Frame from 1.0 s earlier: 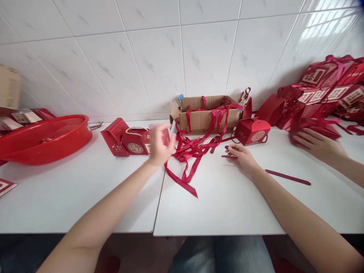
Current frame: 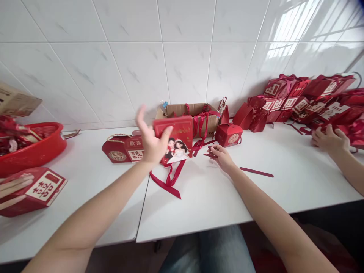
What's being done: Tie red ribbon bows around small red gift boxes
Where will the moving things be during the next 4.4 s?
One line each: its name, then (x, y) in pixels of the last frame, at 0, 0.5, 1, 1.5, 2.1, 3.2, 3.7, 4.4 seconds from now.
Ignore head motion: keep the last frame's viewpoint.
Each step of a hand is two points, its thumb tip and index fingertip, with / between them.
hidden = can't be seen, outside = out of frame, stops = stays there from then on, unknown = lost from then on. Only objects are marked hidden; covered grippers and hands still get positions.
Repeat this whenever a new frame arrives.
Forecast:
red gift box with wedding couple picture: (175, 141) (200, 153) (204, 157) (205, 161) stops
short dark red strap: (210, 155) (216, 138) (208, 142) (206, 144) (210, 146) (209, 143) stops
left hand: (172, 126)/(150, 109) (198, 144)/(194, 146) (201, 144)/(200, 141) (207, 152)/(208, 150) (210, 155)/(210, 150) (206, 151)/(207, 149) (204, 149)/(207, 148) (204, 149)/(206, 146)
right hand: (210, 146)/(211, 150) (218, 143)/(217, 145) (215, 145)/(214, 145) (213, 145)/(214, 149) (217, 144)/(218, 149) (213, 149)/(211, 149) (213, 146)/(212, 141) (216, 148)/(212, 149)

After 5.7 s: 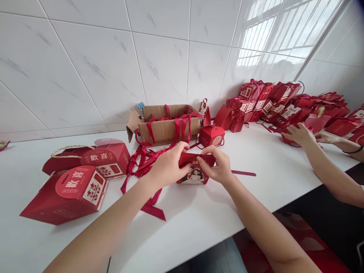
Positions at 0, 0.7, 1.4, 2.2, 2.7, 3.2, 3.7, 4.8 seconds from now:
red gift box with wedding couple picture: (195, 170) (185, 194) (185, 186) (186, 183) (184, 179) stops
short dark red strap: hidden (179, 157) (183, 168) (185, 167) (184, 172) (179, 175) stops
left hand: (190, 165)/(189, 153) (179, 152)/(177, 126) (179, 166)/(192, 166) (189, 166)/(195, 167) (187, 174)/(191, 171) (185, 174)/(181, 170) (185, 173)/(176, 168) (186, 176)/(173, 168)
right hand: (200, 158)/(202, 157) (193, 181)/(194, 181) (193, 179)/(193, 180) (194, 177)/(195, 177) (192, 171)/(196, 173) (189, 177)/(188, 169) (190, 176)/(187, 170) (189, 177)/(188, 173)

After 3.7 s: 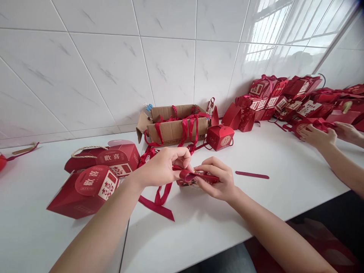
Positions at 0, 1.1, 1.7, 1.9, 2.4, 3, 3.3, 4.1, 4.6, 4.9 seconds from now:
red gift box with wedding couple picture: (192, 180) (191, 180) (191, 180) (191, 180) (191, 179) (192, 178) (194, 177) (199, 176) (210, 164) (217, 153)
short dark red strap: (187, 175) (185, 177) (185, 179) (185, 179) (183, 176) (189, 170) (191, 162) (199, 162) (216, 142) (225, 134)
left hand: (194, 175)/(185, 169) (195, 178)/(182, 169) (192, 178)/(184, 171) (187, 179)/(185, 175) (192, 180)/(195, 171) (194, 175)/(195, 166) (195, 170)/(194, 156) (201, 166)/(196, 143) (211, 174)/(202, 157) (202, 175)/(201, 164)
right hand: (198, 178)/(195, 171) (197, 178)/(196, 175) (197, 179)/(197, 175) (197, 181)/(196, 177) (196, 178)/(197, 177) (197, 176)/(198, 175) (198, 173)/(196, 167) (203, 167)/(201, 167) (213, 148)/(216, 148) (223, 141)/(225, 140)

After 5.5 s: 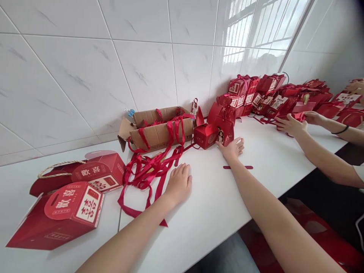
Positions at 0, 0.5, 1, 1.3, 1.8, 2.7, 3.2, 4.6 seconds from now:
small red gift box with gold emblem and cord handles: (205, 136) (205, 136) (205, 136) (205, 136) (203, 139) (200, 148) (199, 151) (192, 192)
left hand: (189, 176)/(190, 167) (189, 176)/(189, 165) (190, 177)/(190, 169) (190, 177)/(191, 171) (190, 177)/(191, 171) (190, 177)/(191, 170) (190, 177)/(191, 170) (172, 165)/(174, 165)
right hand: (218, 142)/(238, 136) (214, 147)/(214, 143) (214, 149)/(213, 144) (214, 149)/(213, 145) (212, 144)/(220, 132) (221, 136)/(215, 139) (217, 136)/(212, 136) (188, 152)/(190, 155)

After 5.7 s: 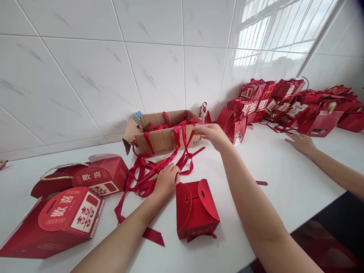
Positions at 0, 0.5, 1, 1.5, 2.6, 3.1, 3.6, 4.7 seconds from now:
long red satin ribbon: (188, 144) (230, 124) (258, 118) hidden (232, 188) (235, 192) hidden (218, 193)
left hand: (176, 175)/(179, 176) (176, 174)/(179, 176) (177, 175)/(181, 176) (178, 175)/(181, 176) (187, 173)/(187, 177) (203, 200)/(202, 191) (199, 199)/(202, 191) (198, 196)/(203, 197)
right hand: (195, 129)/(195, 132) (247, 101)/(250, 92) (305, 88)/(316, 76) unknown

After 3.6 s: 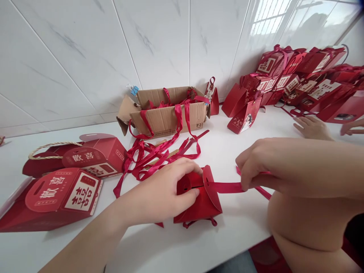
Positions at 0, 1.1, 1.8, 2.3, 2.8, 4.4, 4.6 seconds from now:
long red satin ribbon: hidden (225, 184) (222, 184) (227, 191) (227, 191) (195, 189) (167, 195)
left hand: (201, 190)/(205, 179) (200, 186)/(206, 186) (176, 160)/(176, 172) (183, 189)/(180, 181) (178, 180)/(179, 163) (148, 150)/(143, 175) (123, 137)/(127, 173)

